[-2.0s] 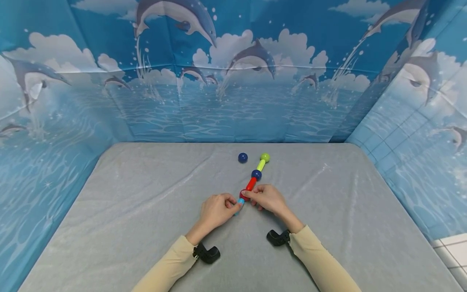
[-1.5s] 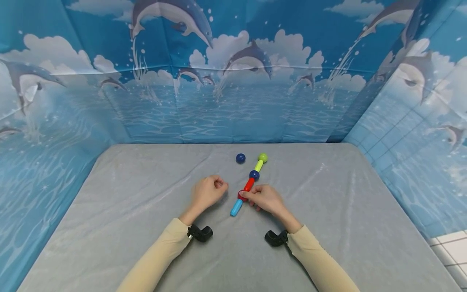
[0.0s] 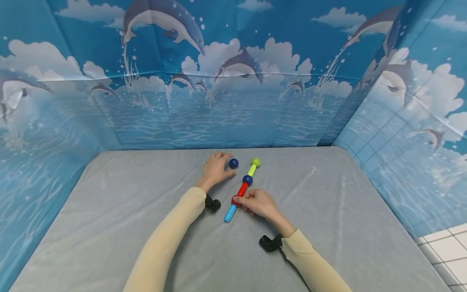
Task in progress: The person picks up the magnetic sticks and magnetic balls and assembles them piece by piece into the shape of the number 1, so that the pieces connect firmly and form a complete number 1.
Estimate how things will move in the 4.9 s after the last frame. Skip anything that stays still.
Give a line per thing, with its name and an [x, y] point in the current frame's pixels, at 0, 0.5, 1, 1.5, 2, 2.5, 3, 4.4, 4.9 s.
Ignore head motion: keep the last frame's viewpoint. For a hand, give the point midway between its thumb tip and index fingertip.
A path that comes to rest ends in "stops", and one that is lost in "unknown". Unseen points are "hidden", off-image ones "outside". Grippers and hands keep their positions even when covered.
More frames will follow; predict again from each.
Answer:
dark blue magnetic ball: [233, 164] [233, 163] [234, 163] [232, 164] [227, 168] [220, 174] [212, 184] [214, 214] [216, 219]
left hand: [242, 163] [243, 164] [245, 163] [243, 164] [236, 169] [229, 174] [221, 184] [223, 215] [226, 221]

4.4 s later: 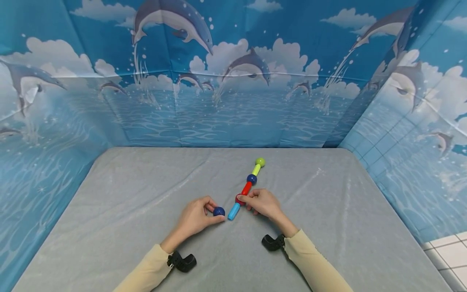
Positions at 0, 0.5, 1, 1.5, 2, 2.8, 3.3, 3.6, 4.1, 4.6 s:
dark blue magnetic ball: [219, 212] [221, 217] [222, 220] [224, 221] [225, 221] stops
left hand: [228, 214] [231, 219] [232, 222] [233, 222] [234, 223] stops

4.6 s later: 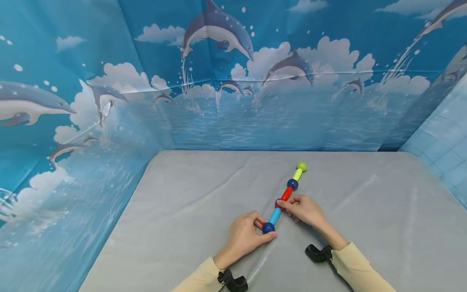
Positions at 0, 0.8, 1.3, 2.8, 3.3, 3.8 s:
multicolored chain of magnetic sticks and balls: [287, 194] [285, 196] [282, 195] [272, 194] stops
right hand: [291, 206] [298, 192] [295, 188] [283, 185] [280, 185] [279, 185]

